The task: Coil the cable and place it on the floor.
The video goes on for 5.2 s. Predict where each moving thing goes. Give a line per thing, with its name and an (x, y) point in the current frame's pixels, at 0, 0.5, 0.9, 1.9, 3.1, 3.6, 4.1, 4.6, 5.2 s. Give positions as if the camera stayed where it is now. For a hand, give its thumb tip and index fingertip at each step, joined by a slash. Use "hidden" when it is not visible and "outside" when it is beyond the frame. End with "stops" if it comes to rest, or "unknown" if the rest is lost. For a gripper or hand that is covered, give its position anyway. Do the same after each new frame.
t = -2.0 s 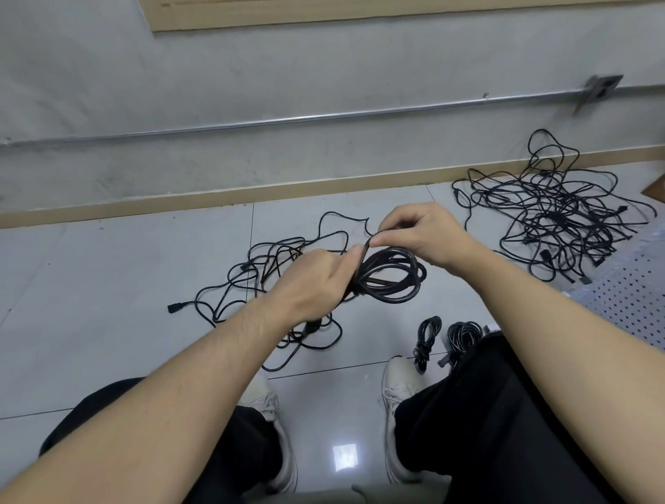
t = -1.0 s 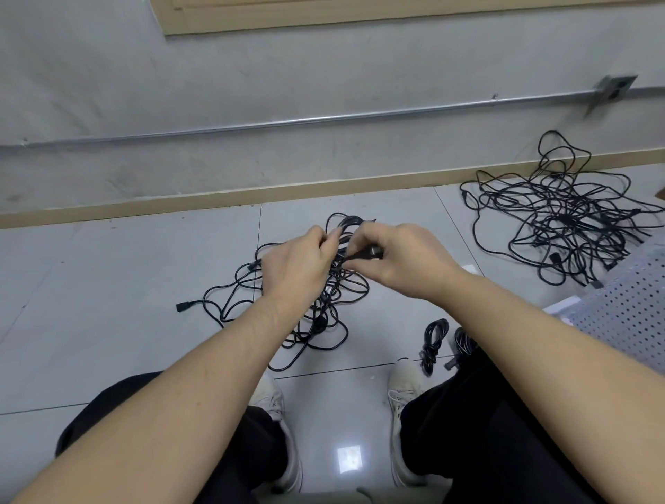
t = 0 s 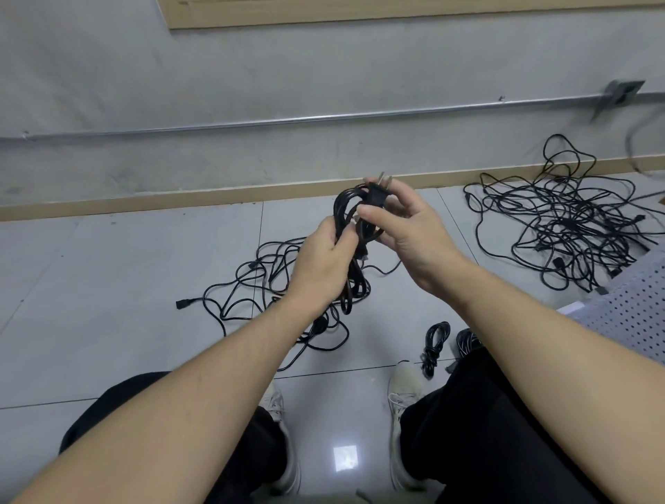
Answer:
black power cable: (355, 241) (337, 238) (329, 232) (337, 224) (350, 236) (335, 254) (348, 249) (356, 251) (383, 243)
left hand: (355, 218)/(359, 233) (328, 211)/(336, 221) (317, 208)/(320, 222) (321, 212)/(323, 221) (351, 219)/(353, 209) (344, 230)/(347, 220) (362, 219)/(363, 225) (367, 218)/(365, 216) (401, 250)/(383, 226)
right hand: (359, 214)/(362, 185) (368, 188)/(374, 175) (352, 210)/(354, 190) (344, 204)/(359, 198) (355, 206)/(363, 210) (345, 212)/(350, 218) (357, 192)/(360, 202) (359, 190)/(371, 200) (381, 231)/(384, 211)

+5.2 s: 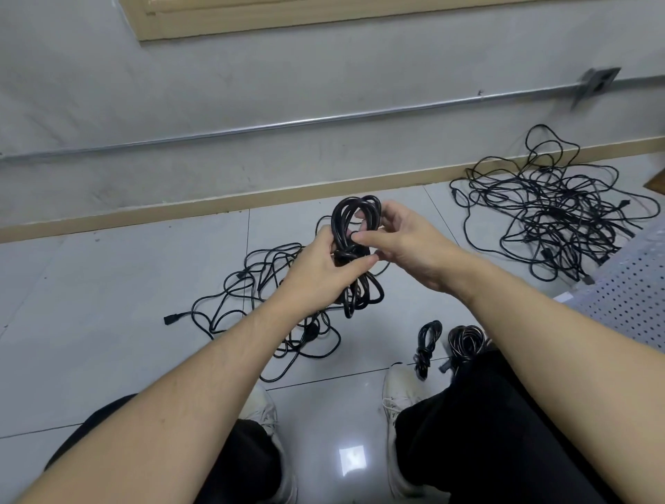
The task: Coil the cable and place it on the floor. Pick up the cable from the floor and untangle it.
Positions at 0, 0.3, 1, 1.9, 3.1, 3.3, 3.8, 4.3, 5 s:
black power cable: (355, 253) (405, 251) (460, 323) (426, 350) stops
black power cable: hidden hidden hidden hidden (320, 308) (322, 294) (323, 315) (352, 319) (356, 315)
left hand: (376, 258)/(358, 233) (426, 253)/(402, 250) (483, 344)/(479, 332) (407, 323)/(405, 319) (325, 306)/(327, 300) (324, 285)/(326, 278) (333, 253)/(325, 246) (337, 243)/(328, 243) (317, 292)/(324, 286)
right hand: (355, 239)/(357, 218) (395, 225)/(410, 219) (461, 320)/(467, 311) (427, 311)/(424, 308) (340, 311)/(330, 294) (328, 293)/(322, 287) (320, 277)/(319, 275) (346, 228)/(340, 247) (357, 240)/(361, 252)

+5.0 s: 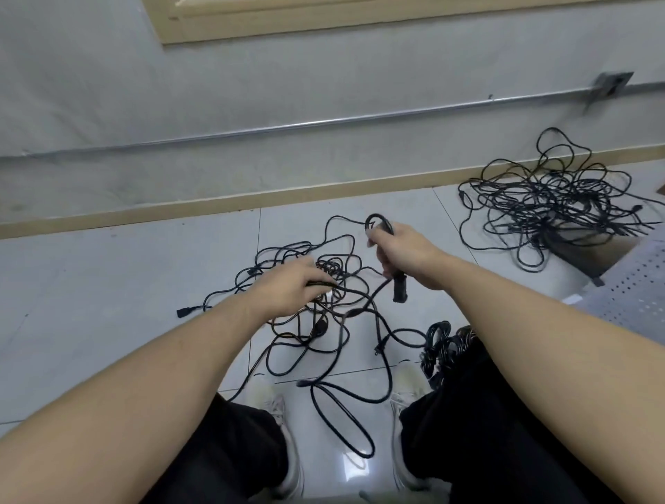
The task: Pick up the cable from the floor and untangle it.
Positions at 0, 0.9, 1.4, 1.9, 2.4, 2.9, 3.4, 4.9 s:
black power cable: (366, 307) (348, 310) (369, 335) (370, 299) (364, 300) (383, 294) (340, 284) (293, 268)
left hand: (328, 284)/(335, 279) (303, 306)/(326, 304) (330, 356)/(333, 358) (361, 273)/(363, 275) (361, 263)/(361, 238) (352, 268)/(356, 239) (318, 237)/(331, 230) (276, 227)/(279, 227)
right hand: (368, 233)/(372, 246) (381, 203)/(373, 219) (400, 198)/(390, 214) (372, 244)/(363, 268) (355, 232)/(347, 272) (360, 251)/(354, 266) (358, 224)/(351, 245) (348, 267)/(355, 279)

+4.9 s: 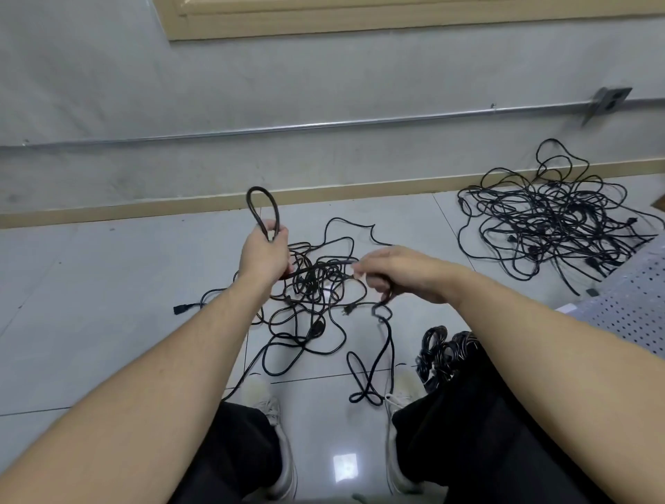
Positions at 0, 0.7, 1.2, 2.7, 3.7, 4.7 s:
black power cable: (296, 268) (362, 250) (350, 241) (376, 255) (284, 221) (346, 238)
left hand: (280, 227)/(283, 227) (370, 253)/(360, 261) (343, 231)/(345, 248) (397, 279)/(384, 260) (293, 225)/(304, 201) (354, 238)/(349, 271)
right hand: (351, 269)/(358, 282) (357, 223)/(387, 234) (397, 189)/(387, 217) (389, 184)/(373, 204) (347, 280)/(369, 287) (385, 195)/(385, 208)

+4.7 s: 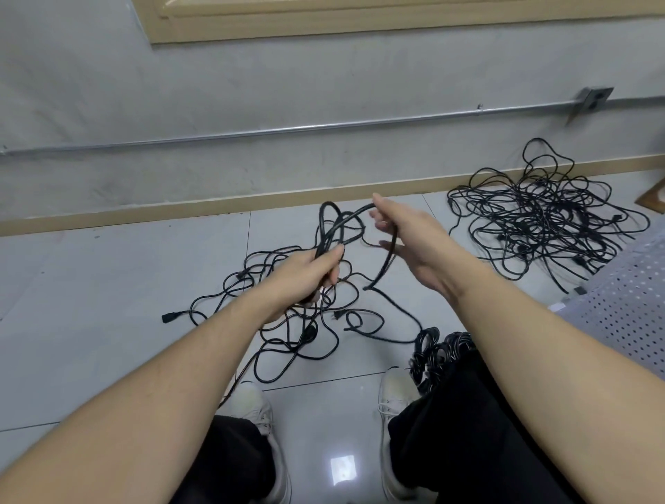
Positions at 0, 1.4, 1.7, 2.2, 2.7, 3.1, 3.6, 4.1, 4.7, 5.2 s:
black power cable: (332, 244) (300, 226) (269, 215) (312, 240) (344, 251) (356, 262) (306, 223) (244, 212) (325, 242) (339, 261)
left hand: (341, 243)/(337, 278) (325, 228)/(329, 208) (282, 231)/(294, 210) (324, 251)/(334, 245) (359, 271)/(370, 268) (371, 285)/(384, 293) (331, 227)/(343, 221) (267, 215)/(277, 206) (334, 223)/(350, 261) (357, 267)/(351, 281)
right hand: (371, 200)/(372, 213) (335, 243)/(331, 280) (334, 287)/(365, 290) (373, 192)/(364, 212) (364, 191)/(371, 202) (359, 192)/(369, 211) (339, 255)/(329, 267) (333, 267)/(356, 278) (338, 235)/(358, 246) (358, 222)/(360, 227)

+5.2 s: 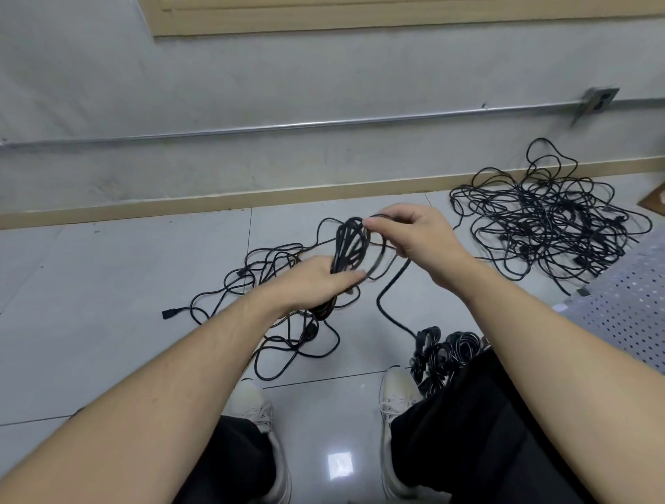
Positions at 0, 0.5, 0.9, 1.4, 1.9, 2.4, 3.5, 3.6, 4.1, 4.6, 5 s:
black power cable: (345, 260) (356, 262) (365, 255) (365, 259) (356, 293) (345, 231) (366, 273) (356, 253) (289, 243) (335, 288) (354, 274)
left hand: (363, 266)/(356, 280) (375, 285)/(351, 282) (381, 281)/(365, 255) (364, 289)/(364, 261) (347, 314)/(339, 306) (357, 251)/(330, 229) (357, 250)/(318, 281) (344, 230)/(319, 274) (269, 213)/(262, 249) (337, 254)/(315, 285) (341, 262)/(332, 276)
right hand: (365, 221)/(367, 226) (366, 209)/(380, 220) (371, 200)/(375, 206) (372, 201)/(372, 206) (378, 216)/(378, 230) (362, 241)/(364, 264) (361, 256)/(359, 255) (363, 258)/(363, 262) (328, 258)/(333, 259) (333, 261)/(362, 247) (352, 275)/(353, 272)

